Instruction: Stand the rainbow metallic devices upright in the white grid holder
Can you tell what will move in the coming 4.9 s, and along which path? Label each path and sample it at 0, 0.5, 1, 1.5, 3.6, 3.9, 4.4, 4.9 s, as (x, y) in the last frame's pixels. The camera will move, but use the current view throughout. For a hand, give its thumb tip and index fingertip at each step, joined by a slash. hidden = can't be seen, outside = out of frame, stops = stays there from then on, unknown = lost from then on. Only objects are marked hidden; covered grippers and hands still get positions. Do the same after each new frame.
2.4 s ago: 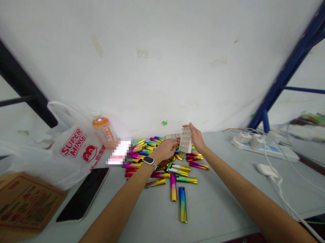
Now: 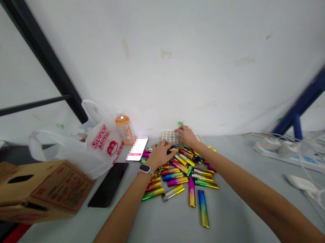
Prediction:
red and gold metallic lighter: hidden hidden hidden (190, 145) hidden (186, 150) (182, 134) (180, 134)
left hand: (177, 151)/(173, 146) (174, 148)/(169, 144) (174, 147)/(168, 142) (178, 155)/(175, 148) (179, 154)/(180, 158) (178, 158)/(180, 159) (178, 162)/(181, 161) (179, 162)/(181, 161)
right hand: (178, 136)/(175, 131) (190, 135)/(189, 132) (194, 140)/(193, 137) (190, 148)/(195, 147) unknown

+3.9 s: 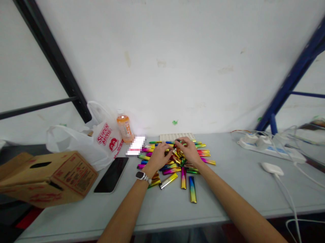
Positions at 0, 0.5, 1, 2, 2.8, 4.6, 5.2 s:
red and gold metallic lighter: (178, 143) (176, 131) (174, 131) stops
left hand: (172, 150)/(174, 151) (173, 154)/(175, 153) (173, 154)/(175, 153) (170, 143)/(169, 140) (170, 142)/(169, 142) (163, 142)/(165, 142) (171, 148)/(173, 149)
right hand: (176, 142)/(177, 142) (177, 130)/(176, 129) (174, 129)/(173, 129) (176, 127)/(175, 127) (176, 130)/(173, 126) unknown

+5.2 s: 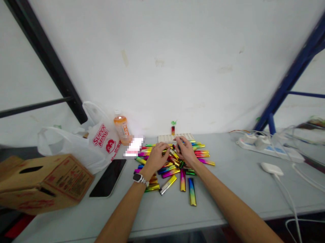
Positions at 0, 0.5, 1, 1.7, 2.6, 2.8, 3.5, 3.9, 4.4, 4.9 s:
blue and gold metallic lighter: (177, 145) (182, 146) (176, 139) (171, 131) stops
blue and gold metallic lighter: hidden hidden hidden hidden (158, 147) (159, 147) (170, 142) (175, 144) (182, 146) (174, 142)
left hand: (169, 149)/(171, 150) (170, 149)/(171, 152) (168, 151)/(169, 151) (159, 149)/(162, 147) (160, 149)/(160, 147) (161, 149)/(160, 148) (175, 149)/(171, 139) (167, 147)/(166, 148) (168, 151)/(167, 153) (168, 153)/(166, 153)
right hand: (177, 137)/(176, 142) (182, 137)/(179, 148) unknown

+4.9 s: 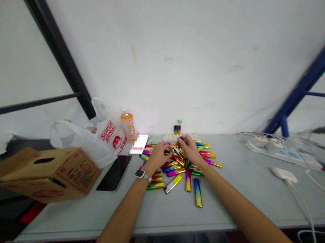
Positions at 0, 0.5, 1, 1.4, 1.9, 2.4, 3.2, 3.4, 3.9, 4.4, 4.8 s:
blue and gold metallic lighter: (180, 141) (172, 132) stops
blue and gold metallic lighter: hidden hidden hidden hidden (167, 151) (169, 146) (182, 142) (181, 146) (181, 147) (179, 139) (172, 133)
left hand: (173, 152)/(172, 152) (171, 151)/(169, 150) (166, 154)/(169, 150) (165, 154)/(170, 149) (166, 153)/(169, 149) (171, 148)/(172, 147) (175, 147)/(175, 142) (172, 146)/(172, 148) (173, 151)/(173, 151) (173, 152)/(174, 152) (178, 154)/(181, 152)
right hand: (179, 140)/(179, 141) (173, 130)/(171, 129) (172, 129)/(169, 129) (171, 128)/(170, 127) (176, 133)/(171, 124) (171, 145)/(169, 145) (178, 140)/(181, 151) (179, 142)/(183, 152) (181, 141)/(183, 151) (176, 138)/(175, 139) (172, 125)/(170, 128)

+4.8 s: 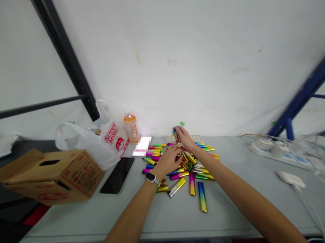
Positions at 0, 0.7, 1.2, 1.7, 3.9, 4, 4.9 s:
silver and gold metallic lighter: hidden (176, 151) (171, 145) (166, 140) hidden hidden (168, 132)
left hand: (182, 156)/(185, 154) (179, 155)/(177, 153) (170, 147)/(172, 147) (166, 146)/(168, 147) (176, 146)/(175, 153) (175, 147)/(175, 153) (168, 154)/(170, 153)

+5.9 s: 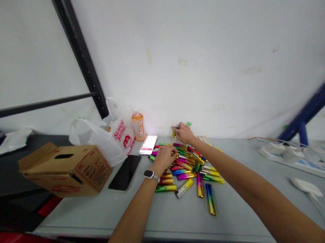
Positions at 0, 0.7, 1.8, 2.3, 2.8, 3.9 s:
green and gold metallic lighter: (173, 153) (174, 148) (179, 146) (183, 147) (187, 148) (192, 131)
left hand: (176, 154)/(177, 154) (173, 148)/(176, 150) (178, 139)/(183, 149) unknown
right hand: (176, 133)/(172, 127) (181, 148)/(181, 146) (193, 147)/(190, 153) (190, 149)/(192, 159) (189, 148)/(192, 149) (194, 130)/(191, 130)

